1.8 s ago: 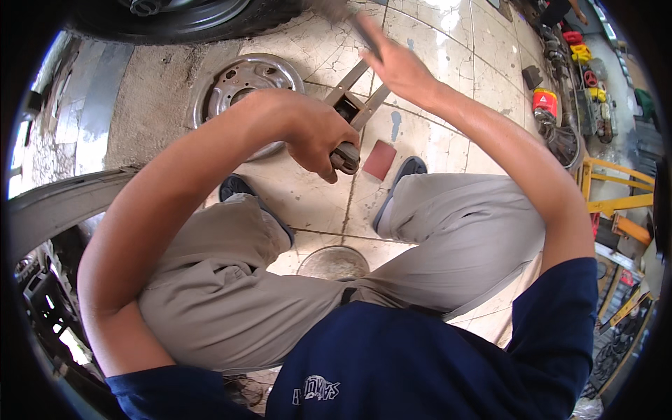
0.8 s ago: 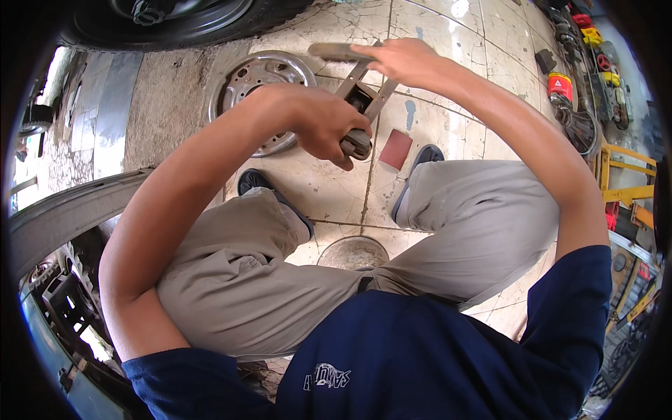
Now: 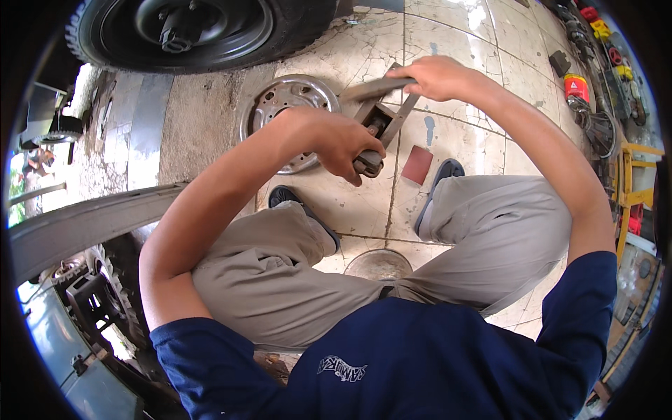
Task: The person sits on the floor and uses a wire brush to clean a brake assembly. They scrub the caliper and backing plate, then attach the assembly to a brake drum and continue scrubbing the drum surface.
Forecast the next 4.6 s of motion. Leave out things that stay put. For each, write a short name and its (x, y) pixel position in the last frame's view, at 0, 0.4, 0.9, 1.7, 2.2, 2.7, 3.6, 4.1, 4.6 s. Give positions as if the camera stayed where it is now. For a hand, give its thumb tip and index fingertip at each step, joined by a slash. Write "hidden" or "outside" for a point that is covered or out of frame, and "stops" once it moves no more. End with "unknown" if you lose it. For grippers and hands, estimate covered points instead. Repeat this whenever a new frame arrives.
wooden wire brush: (378, 86) (391, 83) (386, 98) (384, 85) (379, 86) (362, 103) (373, 94) (374, 96) (381, 84)
left hand: (352, 185)/(380, 158) (336, 192)/(374, 155) (313, 118)/(325, 91) (292, 133)/(315, 108) (290, 138)/(305, 120) (299, 141)/(308, 121) (324, 152)/(333, 129) (331, 149)/(339, 131) (327, 153)/(339, 136)
right hand: (408, 90)/(392, 76) (423, 92)/(416, 78) (424, 113)/(433, 104) (411, 96)/(395, 78) (403, 106)/(388, 93) (394, 109)/(379, 94) (400, 108)/(385, 94) (404, 104)/(391, 93) (407, 101)/(390, 89)

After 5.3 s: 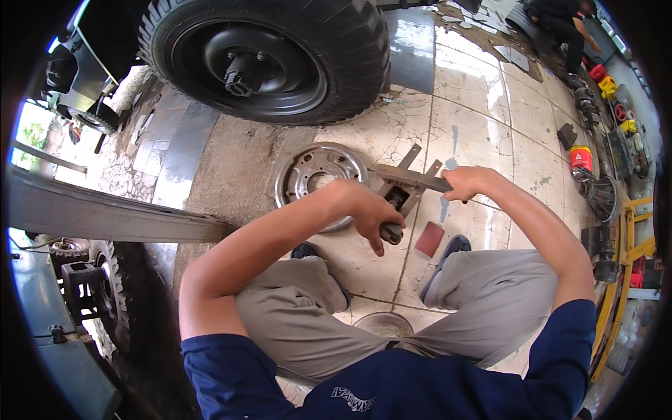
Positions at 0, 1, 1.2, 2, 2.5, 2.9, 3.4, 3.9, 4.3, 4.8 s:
wooden wire brush: (412, 177) (417, 171) (423, 170) (421, 170) (435, 162) (446, 160) (424, 171) (415, 175) (415, 176) (411, 173)
left hand: (379, 255)/(399, 227) (375, 255)/(401, 229) (375, 255)/(402, 229) (374, 254)/(402, 229) (374, 254)/(399, 229) (374, 253)/(399, 228) (374, 254)/(400, 228) (377, 254)/(402, 228) (378, 255)/(403, 230) (360, 241)/(392, 224)
right hand: (449, 198)/(448, 183) (451, 189)/(447, 172) (451, 198)/(450, 182) (455, 188)/(453, 171) (465, 178)/(464, 163) (465, 170)/(461, 159) (440, 163)/(441, 164) (424, 163)/(426, 165) (425, 167)/(425, 167) (417, 166)/(417, 165)

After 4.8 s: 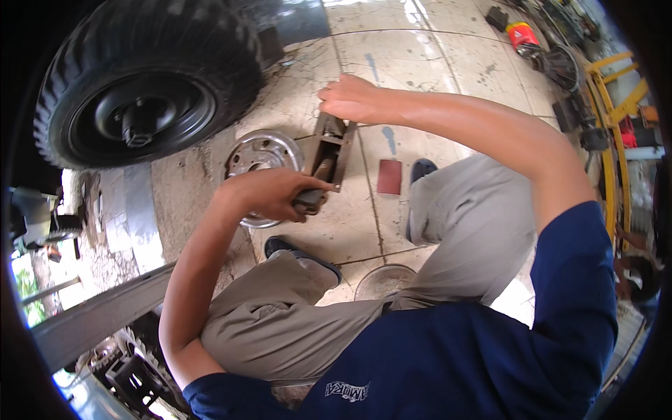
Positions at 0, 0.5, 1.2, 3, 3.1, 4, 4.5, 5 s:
wooden wire brush: (334, 125) (337, 124) (341, 122) (335, 109) (325, 91) (315, 113) (331, 116) (331, 106)
left hand: (303, 223)/(330, 189) (261, 217)/(287, 172) (273, 206)/(297, 162) (265, 206)/(291, 167) stops
right hand: (337, 115)/(337, 114) (332, 122)/(333, 117) (355, 112)/(347, 109) (342, 97)/(334, 83) (335, 76)/(335, 54) (313, 104)/(313, 83) (347, 101)/(333, 80) (367, 110)/(359, 93)

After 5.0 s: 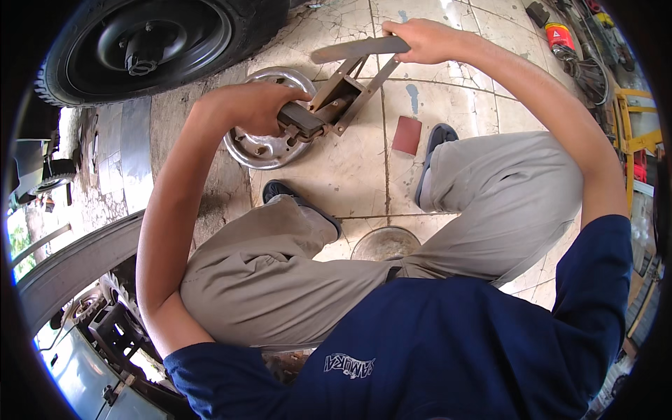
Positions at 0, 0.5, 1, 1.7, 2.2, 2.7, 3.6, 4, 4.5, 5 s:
wooden wire brush: (359, 48) (374, 43) (361, 47) (356, 86) (341, 66) (347, 48) (348, 50) (351, 53) (344, 52) (339, 49)
left hand: (276, 137)/(308, 98) (280, 141)/(311, 99) (314, 166)/(326, 118) (311, 167)/(331, 122) (310, 166)/(331, 122) (312, 167)/(333, 122) (314, 168)/(334, 122) stops
right hand: (398, 59)/(392, 41) (399, 68)/(409, 55) (392, 74)/(396, 59) (395, 85)/(376, 67) (371, 76)/(347, 61) (375, 65)/(353, 49) (374, 68)/(357, 50) (375, 63)/(359, 48) (380, 56)/(365, 42) (367, 67)/(353, 48)

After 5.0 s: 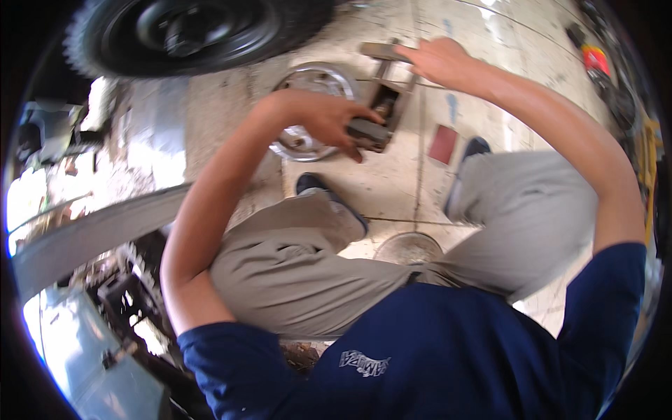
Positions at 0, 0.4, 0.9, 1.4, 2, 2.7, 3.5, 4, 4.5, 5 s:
wooden wire brush: (386, 51) (381, 59) (383, 69) (389, 59) (358, 47) (375, 69) (373, 73) (372, 65) (377, 50) (393, 63)
right hand: (412, 73)/(400, 52) (413, 72)/(403, 57) (416, 75)/(401, 58) (420, 72)/(409, 53) (402, 72)/(382, 47) (403, 83)/(389, 65) (389, 87)/(377, 71) (398, 78)/(387, 63) (404, 61)/(398, 39) (432, 75)/(416, 52)

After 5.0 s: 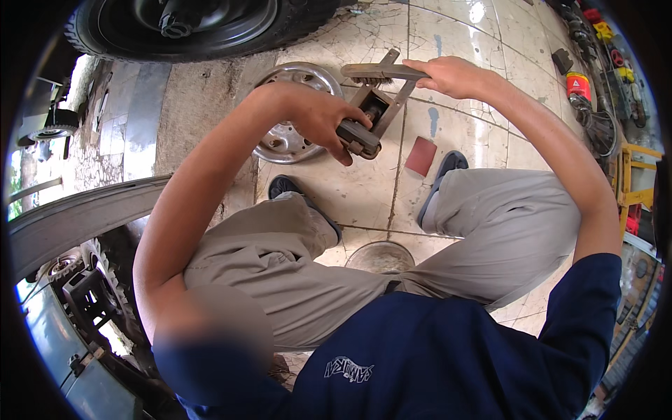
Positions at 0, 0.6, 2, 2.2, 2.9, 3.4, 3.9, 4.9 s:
wooden wire brush: (382, 71) (379, 68) (388, 72) (396, 67) (375, 68) (383, 74) (381, 70) (368, 66)
right hand: (420, 86)/(407, 63) (409, 89)/(392, 70) (420, 86)/(403, 66) (419, 86)/(404, 65) (410, 83)/(391, 64) (406, 90)/(396, 72) (406, 87)/(398, 71) (398, 81)/(380, 53)

